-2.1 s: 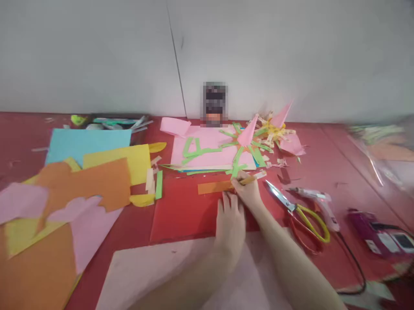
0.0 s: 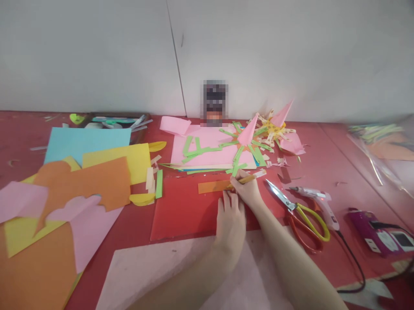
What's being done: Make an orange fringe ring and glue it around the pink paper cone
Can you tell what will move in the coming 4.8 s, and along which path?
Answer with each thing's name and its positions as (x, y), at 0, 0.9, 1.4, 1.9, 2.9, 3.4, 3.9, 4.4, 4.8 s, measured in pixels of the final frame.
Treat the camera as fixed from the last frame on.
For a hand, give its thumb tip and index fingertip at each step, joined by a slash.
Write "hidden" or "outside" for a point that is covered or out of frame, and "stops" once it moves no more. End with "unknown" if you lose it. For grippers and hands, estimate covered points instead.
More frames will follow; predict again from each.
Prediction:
yellow pencil with white cap: (247, 179) (248, 179) (248, 179) (248, 179) (268, 176) (270, 176) (270, 179) (252, 181) (254, 184)
left hand: (237, 210)/(237, 197) (237, 209)/(237, 198) (237, 210)/(236, 197) (237, 210)/(237, 197) (239, 209)/(239, 193) (241, 210)/(244, 194) (241, 209)/(241, 192) stops
right hand: (232, 178)/(239, 185) (232, 176)/(240, 184) (234, 177)/(242, 185) (234, 176)/(241, 184) (251, 168)/(256, 177) (255, 167)/(258, 175) (254, 166)/(254, 171) (245, 170)/(242, 165) (247, 170)/(242, 164)

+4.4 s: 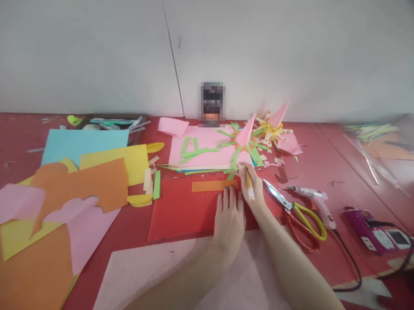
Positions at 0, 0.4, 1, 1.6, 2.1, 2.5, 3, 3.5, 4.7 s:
yellow pencil with white cap: (249, 182) (252, 184) (250, 183) (262, 180) (252, 179) (249, 179) (248, 178) (248, 179) (251, 178)
right hand: (243, 170)/(239, 165) (244, 170)/(240, 165) (245, 170)/(241, 163) (247, 166)/(243, 172) (234, 172)/(240, 181) (232, 174)/(239, 182) (233, 174)/(239, 182) (233, 175)/(239, 182) (236, 173)/(243, 182)

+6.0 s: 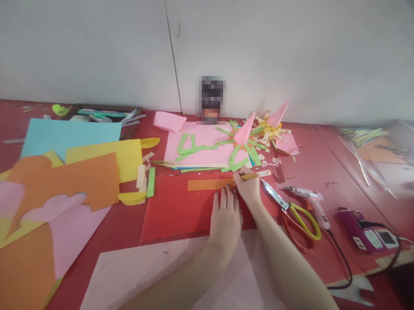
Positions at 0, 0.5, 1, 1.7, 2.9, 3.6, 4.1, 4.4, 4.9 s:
yellow pencil with white cap: (250, 177) (252, 176) (252, 176) (252, 176) (260, 184) (255, 180) (251, 180) stops

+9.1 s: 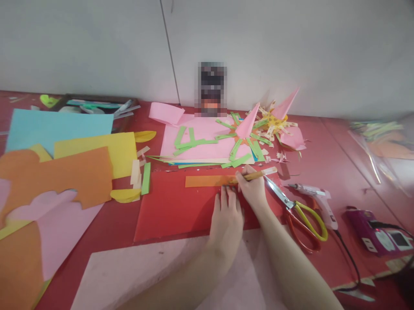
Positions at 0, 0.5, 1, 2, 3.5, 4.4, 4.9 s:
yellow pencil with white cap: (254, 176) (254, 176) (254, 176) (254, 176) (269, 175) (256, 177) (257, 176)
right hand: (238, 173)/(245, 181) (238, 172)/(245, 181) (239, 171)/(244, 180) (238, 172)/(245, 181) (253, 166)/(256, 176) (237, 170)/(246, 183) (238, 170)/(245, 181)

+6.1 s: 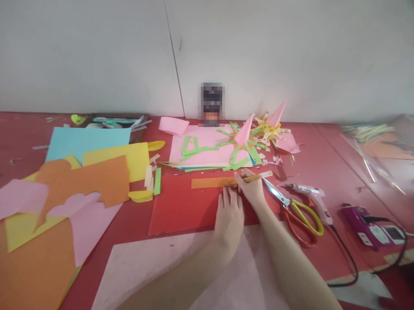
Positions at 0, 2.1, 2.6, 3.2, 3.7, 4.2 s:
yellow pencil with white cap: (252, 178) hidden hidden hidden (241, 174) (239, 176)
left hand: (235, 206)/(235, 194) (190, 182)/(189, 177) (197, 185)/(193, 178) (208, 196)/(210, 185) (224, 209)/(221, 192) (223, 209)/(218, 190)
right hand: (236, 173)/(243, 183) (253, 169)/(259, 156) (251, 170)/(248, 161) (255, 169)/(252, 168) (235, 164)/(231, 161) (229, 166)/(228, 161)

